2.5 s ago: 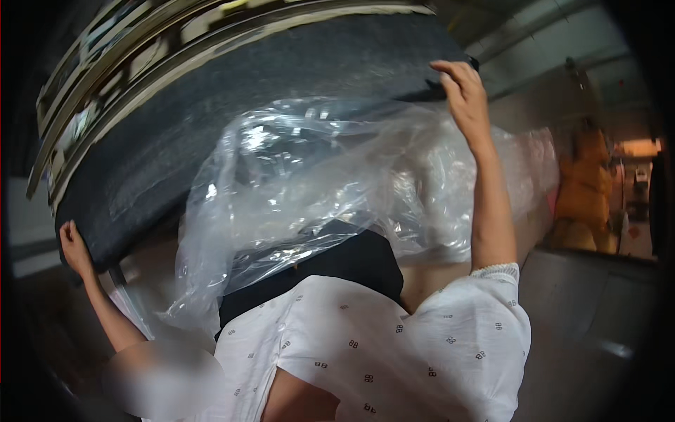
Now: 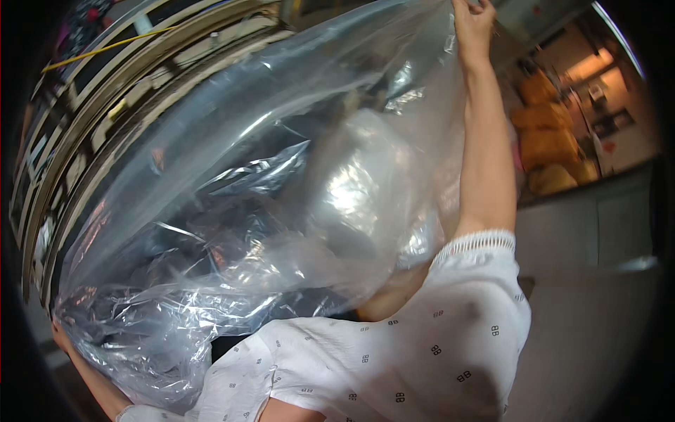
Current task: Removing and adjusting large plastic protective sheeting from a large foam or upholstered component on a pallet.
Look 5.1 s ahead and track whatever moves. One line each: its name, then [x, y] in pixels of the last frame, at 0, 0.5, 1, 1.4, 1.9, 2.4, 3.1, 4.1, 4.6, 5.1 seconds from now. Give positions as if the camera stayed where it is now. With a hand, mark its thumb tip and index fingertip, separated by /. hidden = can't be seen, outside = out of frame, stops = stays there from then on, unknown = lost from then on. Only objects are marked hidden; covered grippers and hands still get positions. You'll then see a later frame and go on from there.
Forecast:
large clear plastic sheet: [258, 200] [196, 236] [159, 275] [138, 299] [150, 310] [197, 284] [203, 204] [208, 257] [211, 244] [191, 239]
left hand: [52, 316]/[50, 316] [62, 332]/[65, 328] [53, 303]/[54, 302] [48, 306]/[50, 304] [44, 311]/[43, 307] [48, 313]/[47, 310] [51, 321]/[51, 317] [61, 342]/[60, 341] [60, 343]/[59, 341] unknown
right hand: [452, 9]/[457, 2] [298, 56]/[301, 39] [148, 84]/[147, 78] [158, 392]/[158, 384] [141, 358]/[140, 343] [429, 232]/[423, 185] [454, 68]/[432, 24] [279, 165]/[280, 150] [280, 99]/[284, 94] [234, 84]/[243, 80]

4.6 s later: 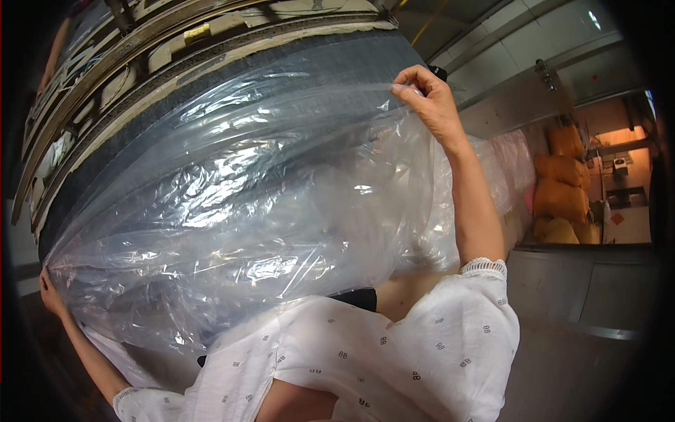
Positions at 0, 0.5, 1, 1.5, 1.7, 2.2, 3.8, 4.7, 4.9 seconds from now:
large clear plastic sheet: [253, 206] [231, 196] [226, 213] [218, 194] [216, 189] [219, 187] [278, 215] [223, 216] [199, 227]
left hand: [42, 274]/[41, 271] [39, 308]/[37, 302] [60, 340]/[56, 334] [37, 238]/[38, 235] [34, 225]/[35, 222] [35, 226]/[36, 225] [139, 136]/[140, 136] [56, 291]/[60, 287] [54, 242]/[56, 242]
right hand: [396, 91]/[398, 88] [338, 56]/[345, 55] [343, 34]/[342, 31] [365, 21]/[367, 20] [356, 18]/[358, 19] [359, 16]/[375, 17] [466, 229]/[469, 228] [388, 48]/[389, 32] [418, 44]/[420, 47]

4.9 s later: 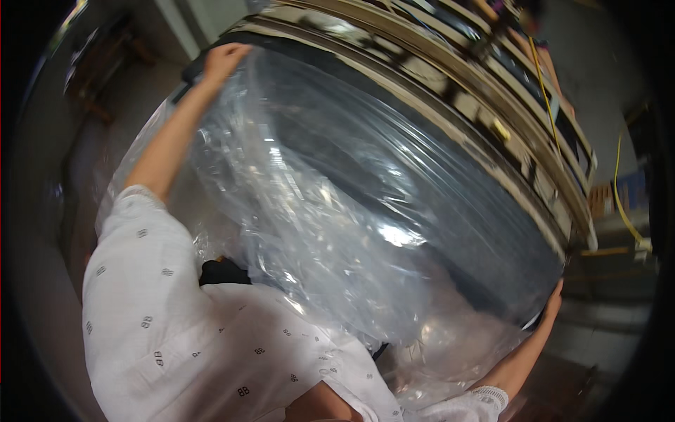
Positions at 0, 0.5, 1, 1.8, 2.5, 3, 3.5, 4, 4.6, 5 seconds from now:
large clear plastic sheet: [348, 211] [317, 182] [345, 204] [363, 221] [364, 213] [369, 225] [366, 228] [371, 205] [376, 196] [369, 193]
left hand: [249, 51]/[246, 53] [255, 35]/[257, 38] [250, 31]/[253, 30] [205, 49]/[206, 45] [167, 45]/[169, 41] [117, 65]/[121, 56] [117, 97]/[122, 91] [192, 37]/[196, 33] [249, 17]/[249, 16] [227, 17]/[229, 21]
right hand: [557, 277]/[554, 279] [338, 80]/[340, 71] [530, 385]/[541, 371] [521, 305]/[525, 300] [495, 248]/[513, 237] [499, 254]/[513, 246] [513, 232]/[523, 228] [563, 219]/[562, 220] [548, 215]/[551, 222] [557, 220]/[557, 230]

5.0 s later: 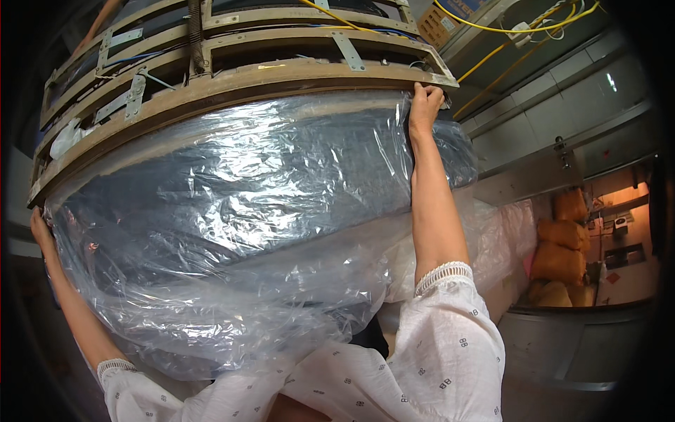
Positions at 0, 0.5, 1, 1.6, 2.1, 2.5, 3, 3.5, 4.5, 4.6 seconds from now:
large clear plastic sheet: [237, 232] [221, 234] [241, 259] [346, 279] [348, 280] [290, 298] [327, 230] [283, 244] [203, 281] [191, 315]
right hand: [418, 84]/[426, 91] [413, 109]/[410, 112] [361, 162]/[360, 159] [394, 210]/[389, 180] [392, 211]/[397, 202] [455, 287]/[456, 281] [518, 135]/[522, 130] [438, 124]/[440, 114] [264, 325]/[245, 308] [456, 318]/[416, 322]

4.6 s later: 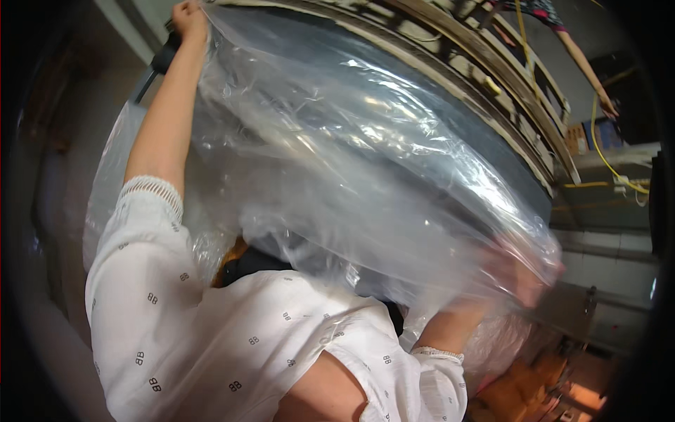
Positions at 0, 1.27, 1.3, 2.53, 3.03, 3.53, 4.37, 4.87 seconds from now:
large clear plastic sheet: [353, 169] [477, 198] [467, 192] [398, 195] [395, 207] [409, 166] [400, 151] [416, 165]
left hand: [217, 2]/[214, 2] [240, 11]/[240, 13] [227, 14]/[227, 15] [163, 25]/[160, 23] [105, 90]/[107, 84] outside/[224, 1] outside outside
right hand: [541, 286]/[525, 272] [595, 297]/[606, 289] [576, 282]/[586, 272] [534, 212]/[534, 215] [522, 204]/[529, 196] [565, 205]/[567, 202] [555, 192]/[558, 200] [565, 197]/[560, 197]

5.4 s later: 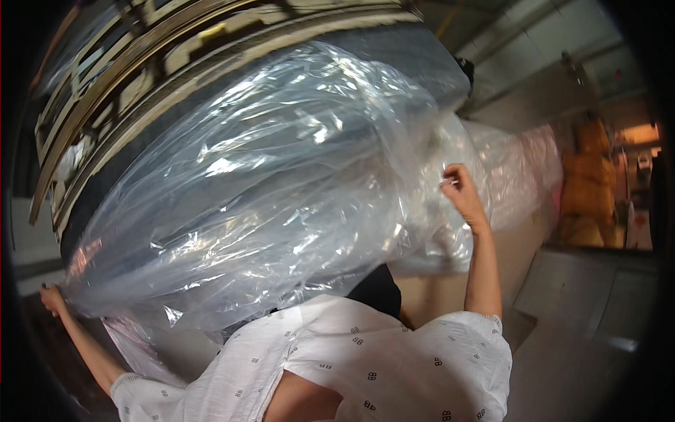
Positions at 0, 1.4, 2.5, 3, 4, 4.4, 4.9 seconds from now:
large clear plastic sheet: [258, 195] [326, 193] [304, 207] [299, 202] [272, 168] [275, 151] [281, 157]
left hand: [59, 259]/[54, 262] [160, 136]/[159, 139] [374, 209]/[370, 197] [361, 210]/[388, 182] [243, 60]/[243, 65] [237, 45]/[228, 54] [234, 47]/[219, 72]
right hand: [453, 188]/[457, 177] [438, 186]/[444, 171] [414, 186]/[418, 173] [412, 191]/[390, 157] [299, 25]/[302, 26] [298, 23]/[308, 22] [317, 16]/[332, 19]

